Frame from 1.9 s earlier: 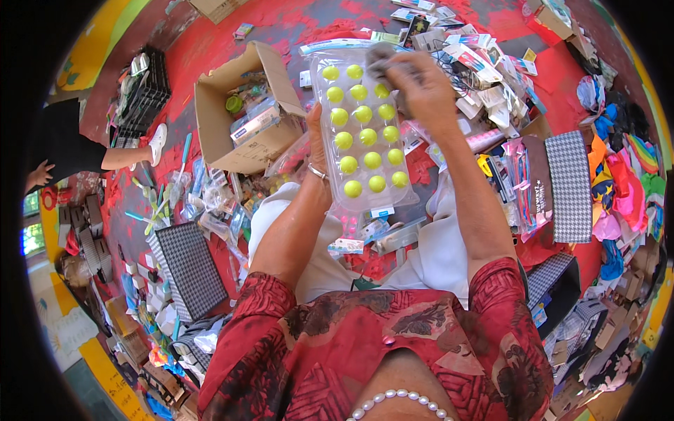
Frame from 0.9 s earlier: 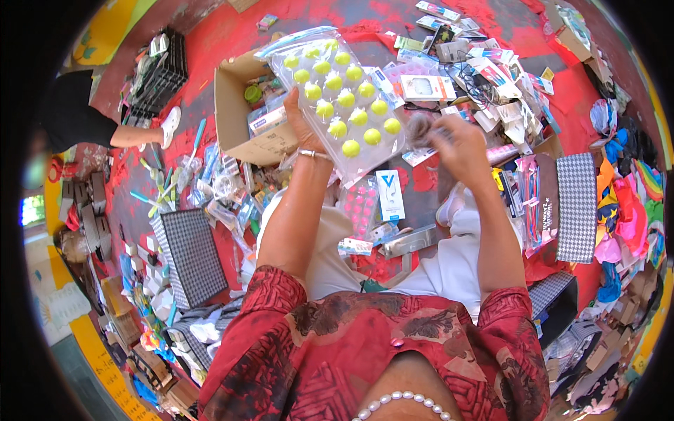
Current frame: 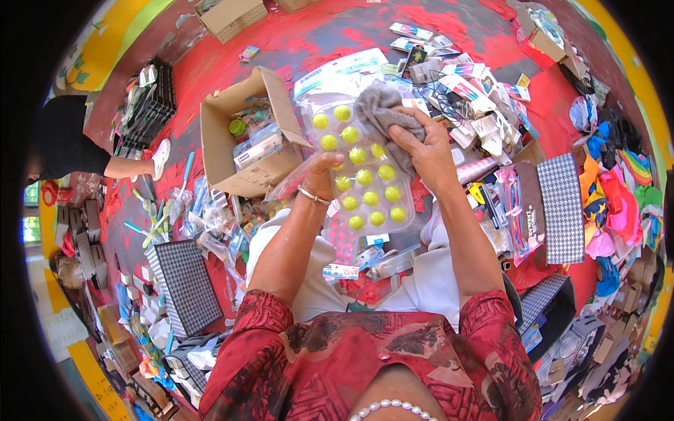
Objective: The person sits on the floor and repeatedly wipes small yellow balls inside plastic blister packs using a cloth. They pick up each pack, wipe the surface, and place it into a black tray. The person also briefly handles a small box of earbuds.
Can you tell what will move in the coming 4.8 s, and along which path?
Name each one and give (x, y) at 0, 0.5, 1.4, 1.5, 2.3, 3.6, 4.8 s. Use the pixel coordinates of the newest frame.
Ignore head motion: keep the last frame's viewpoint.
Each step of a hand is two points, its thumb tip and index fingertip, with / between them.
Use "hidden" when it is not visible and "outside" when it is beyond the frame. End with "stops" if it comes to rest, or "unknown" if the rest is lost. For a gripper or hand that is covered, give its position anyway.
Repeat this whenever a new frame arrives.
clear blister pack of yellow balls: (358, 158) (357, 150) (371, 176) (369, 174) (369, 167) (374, 157) (331, 137)
gray wiping cloth: (386, 120) (443, 137) (446, 123) (451, 124) (452, 148) (466, 167) (395, 204)
left hand: (339, 156)/(359, 129) (341, 161)/(361, 131) (353, 172)/(372, 144) (352, 172)/(372, 145) (347, 178)/(366, 136) (349, 190)/(365, 154) (304, 128)/(317, 114)
right hand: (390, 132)/(389, 117) (458, 117)/(451, 110) (462, 99)/(463, 101) (477, 97)/(472, 96) (474, 109)/(472, 102) (456, 109)/(454, 115) (401, 193)/(406, 188)

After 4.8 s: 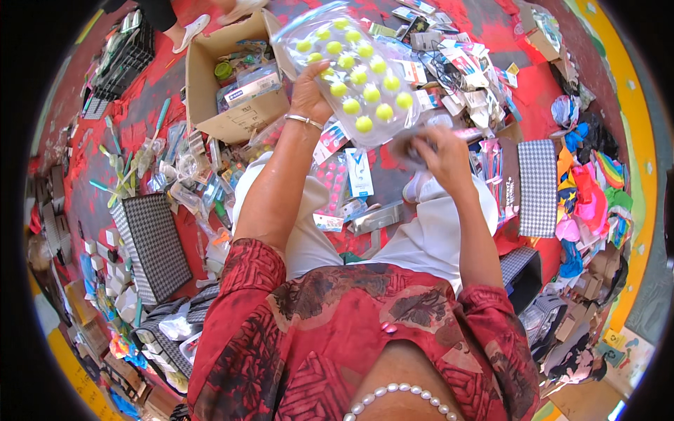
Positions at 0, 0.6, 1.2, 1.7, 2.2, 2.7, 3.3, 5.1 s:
clear blister pack of yellow balls: (350, 76) (342, 75) (342, 71) (329, 80) (449, 98) (510, 253) (418, 283) hidden
gray wiping cloth: (409, 147) (437, 95) (431, 91) (430, 84) (429, 77) (428, 70) (337, 76) (367, 109)
left hand: (325, 62)/(337, 52) (312, 63)/(323, 57) (311, 67)/(330, 51) (304, 55)/(312, 45) (414, 1)/(407, 16) (466, 23)/(460, 24) (351, 33)/(357, 34) (351, 94)/(357, 84)
right hand: (417, 137)/(421, 133) (452, 70)/(458, 73) (463, 70)/(454, 72) (396, 44)/(381, 25) (546, 186)/(523, 160) (528, 272)/(517, 266) (434, 293)/(435, 294) (420, 152)/(435, 107)

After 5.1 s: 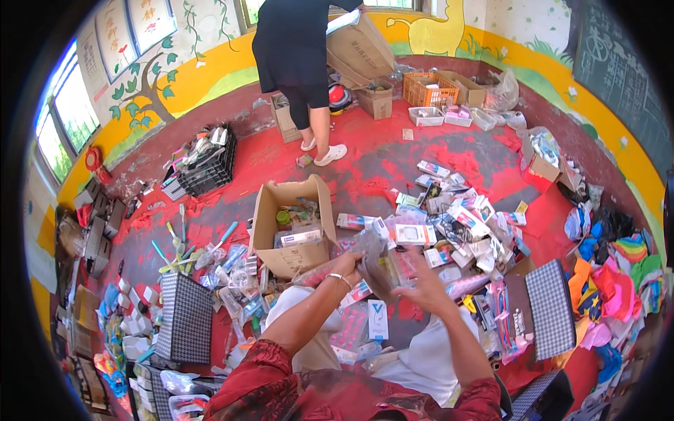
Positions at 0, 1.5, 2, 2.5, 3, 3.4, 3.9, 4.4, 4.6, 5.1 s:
gray wiping cloth: (376, 262) (407, 246) (376, 252) (433, 252) (469, 246) (466, 250) (445, 250) (430, 258) (430, 255) (404, 266)
pink and white earbud boxes: (356, 293) (356, 293) (356, 293) (356, 293) (356, 293) (358, 291) (379, 255) (384, 224) (384, 219) (364, 218)
left hand: (364, 250)/(370, 244) (372, 243)/(381, 247) (372, 241)/(386, 247) (396, 274)/(403, 274) (349, 272)/(348, 271) (347, 301)/(332, 283) (357, 258)/(356, 252) (347, 227)/(356, 218) (347, 226)/(343, 200) (352, 229)/(365, 219)
right hand: (405, 288)/(415, 254) (409, 246)/(408, 239) (371, 258)/(388, 233) (442, 233)/(443, 239) (481, 227)/(470, 228) (476, 231)/(465, 233) (449, 231)/(447, 231) (424, 231)/(416, 233) (427, 230)/(419, 228) (401, 241)/(390, 244)

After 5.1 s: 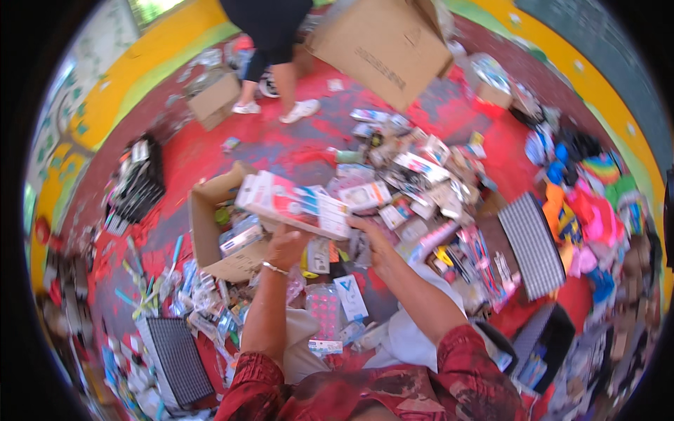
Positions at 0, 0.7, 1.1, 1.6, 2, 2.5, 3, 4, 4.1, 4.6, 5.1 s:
gray wiping cloth: (359, 246) (357, 240) (368, 230) (363, 201) (366, 250) (389, 231) (385, 231) (393, 239) (392, 232) (389, 231) (340, 237)
pink and white earbud boxes: (295, 205) (282, 207) (282, 211) (327, 229) (314, 214) (312, 217) (325, 225) (340, 232) (337, 237) (315, 221) (316, 208)
left hand: (286, 220)/(298, 205) (317, 233)/(317, 220) (322, 233)/(312, 191) (302, 218)/(348, 214) (324, 238)/(330, 212) (313, 228)/(327, 211) (328, 236)/(339, 221) (340, 257)/(335, 217) (339, 254)/(334, 219) (318, 232)/(321, 223) (307, 221)/(310, 219)
right hand: (348, 219)/(336, 223) (350, 219)/(346, 221) (362, 204)/(360, 206) (368, 189)/(373, 172) (365, 228)/(358, 222) (396, 187)/(381, 195) (379, 205)/(373, 187) (391, 195)/(392, 192) (383, 200)/(387, 197) (382, 203)/(387, 203) (335, 236)/(341, 231)

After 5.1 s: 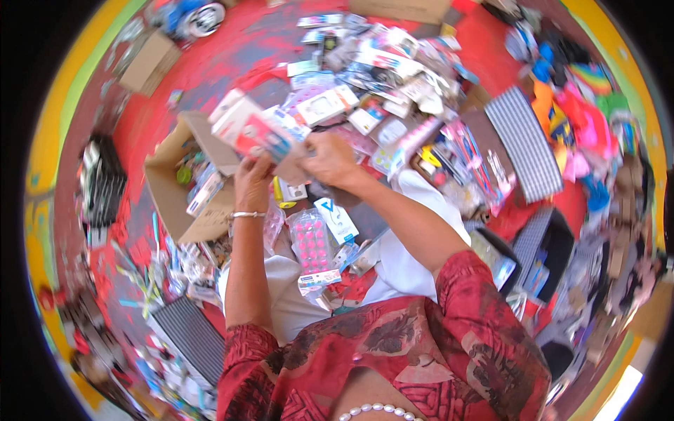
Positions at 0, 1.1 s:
pink and white earbud boxes: (261, 137) (243, 137)
left hand: (261, 153)/(264, 149) (279, 149)/(240, 131)

